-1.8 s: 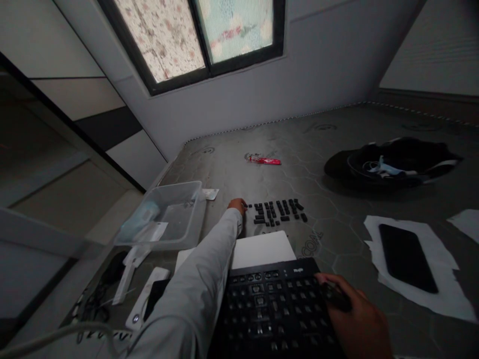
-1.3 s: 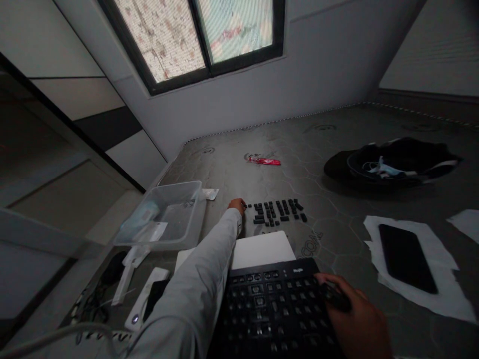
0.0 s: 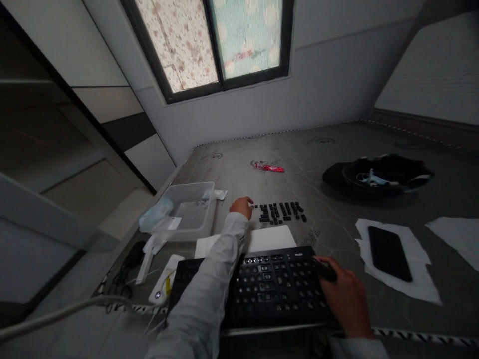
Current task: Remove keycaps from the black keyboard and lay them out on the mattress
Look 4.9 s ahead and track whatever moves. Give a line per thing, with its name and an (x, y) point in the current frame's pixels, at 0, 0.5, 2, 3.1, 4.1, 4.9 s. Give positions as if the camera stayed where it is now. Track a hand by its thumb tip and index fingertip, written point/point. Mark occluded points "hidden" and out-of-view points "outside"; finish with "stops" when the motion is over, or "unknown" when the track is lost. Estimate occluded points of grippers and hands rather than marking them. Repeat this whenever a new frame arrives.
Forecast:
black prying tool: (324, 269) (332, 284) (239, 249) (234, 276) (282, 265) (305, 258)
black keycap: hidden hidden hidden (220, 273) (215, 266) (245, 204)
left hand: (251, 210)/(253, 205) (230, 269)/(230, 258) (227, 272)/(232, 263) (220, 269)/(226, 268) (217, 267)/(220, 264) (246, 204)/(245, 203)
right hand: (322, 271)/(315, 260) (311, 270)/(306, 266) (227, 240)/(234, 251) (231, 275)/(226, 267) (282, 266)/(272, 258) (301, 251)/(295, 247)

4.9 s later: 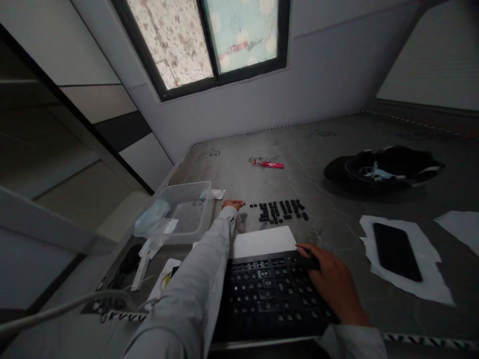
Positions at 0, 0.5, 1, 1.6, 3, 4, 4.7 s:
black prying tool: (308, 262) (306, 262) (306, 262) (306, 262) (306, 261) (298, 291) (238, 258)
left hand: (245, 204)/(243, 203) (246, 206)/(244, 205) (247, 208)/(245, 207) (247, 207)/(244, 207) (243, 200)/(241, 201) (213, 286)/(216, 276) (217, 278)/(223, 268)
right hand: (304, 255)/(297, 250) (301, 253)/(297, 252) (302, 253)/(297, 251) (302, 254)/(297, 251) (303, 254)/(297, 251) (280, 285)/(280, 287) (226, 245)/(228, 262)

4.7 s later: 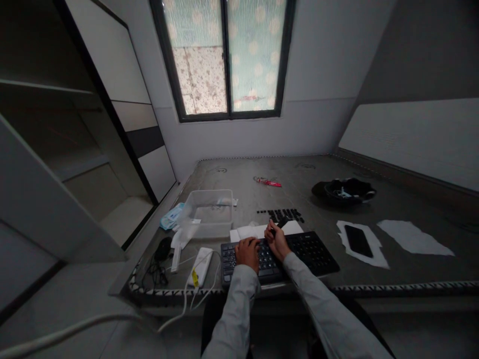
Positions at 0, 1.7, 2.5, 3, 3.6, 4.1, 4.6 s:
black prying tool: (278, 225) (272, 237) (275, 251) (274, 250) (314, 243) stops
black keycap: hidden hidden (261, 247) (263, 247) (263, 242) (264, 211) hidden
left hand: (257, 247)/(260, 241) (258, 248)/(258, 244) (259, 247)/(261, 244) (263, 249)/(264, 245) (263, 242)/(264, 242) (263, 212)/(262, 211) unknown
right hand: (271, 218)/(270, 230) (261, 230)/(266, 241) (274, 249)/(270, 247) (271, 247)/(266, 244) (309, 237)/(306, 236) stops

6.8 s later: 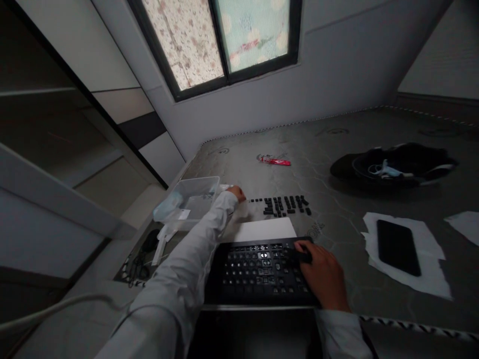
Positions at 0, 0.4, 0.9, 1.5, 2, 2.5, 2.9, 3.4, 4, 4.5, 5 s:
black prying tool: (301, 256) (303, 255) (304, 255) (270, 265) (232, 234) (226, 235) (228, 241) (227, 240) (225, 232) (234, 232) (233, 230)
crumpled white wipe: (241, 213) (266, 230) (244, 234) stops
right hand: (299, 249)/(296, 248) (300, 251)/(297, 247) (301, 254)/(298, 247) (255, 253)/(258, 266) (225, 223)/(226, 239) (217, 227)/(220, 243) (215, 237)/(221, 251) (215, 232)/(218, 250) (215, 226)/(223, 243) (222, 229)/(231, 243) (223, 230)/(229, 243)

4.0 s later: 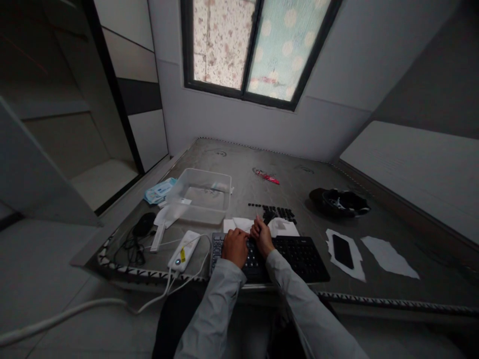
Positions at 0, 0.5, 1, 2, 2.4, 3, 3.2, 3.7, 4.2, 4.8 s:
black prying tool: (265, 221) (269, 223) (268, 221) (279, 223) (273, 221) (271, 222) (270, 221) (258, 228) stops
right hand: (256, 215)/(258, 230) (257, 219)/(263, 231) (258, 220)/(261, 231) (268, 214)/(267, 230) (263, 214)/(263, 231) (260, 216)/(261, 231) (260, 215)/(260, 230) (260, 213)/(254, 227) (256, 213)/(252, 221) (258, 214)/(256, 221)

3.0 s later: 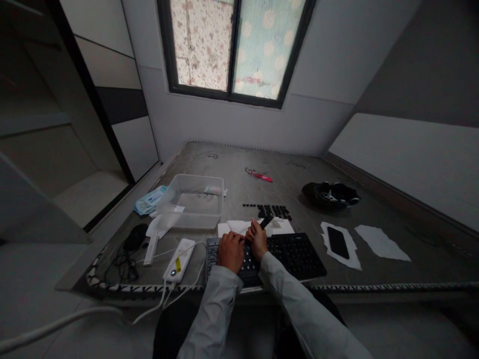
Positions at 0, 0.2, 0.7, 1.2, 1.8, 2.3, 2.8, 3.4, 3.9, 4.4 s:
black prying tool: (264, 222) (263, 222) (252, 229) (250, 227) (252, 228) (250, 228) (259, 223) (274, 230) (285, 235) (305, 228)
black keycap: hidden hidden hidden hidden hidden hidden hidden hidden (242, 237) (254, 214)
left hand: (243, 242)/(245, 240) (242, 242)/(245, 240) (241, 242)/(245, 240) (241, 242)/(245, 239) (241, 242)/(246, 240) (241, 243)/(244, 241) (240, 241)/(245, 239) (244, 242)/(246, 240) (241, 238)/(244, 238) (254, 214)/(254, 214)
right hand: (253, 218)/(256, 232) (253, 217)/(254, 232) (252, 214)/(248, 229) (249, 215)/(246, 223) (251, 216)/(249, 223) (253, 213)/(246, 224) (253, 215)/(251, 224) (263, 219)/(261, 236) (278, 230)/(280, 240) (301, 222)/(303, 230)

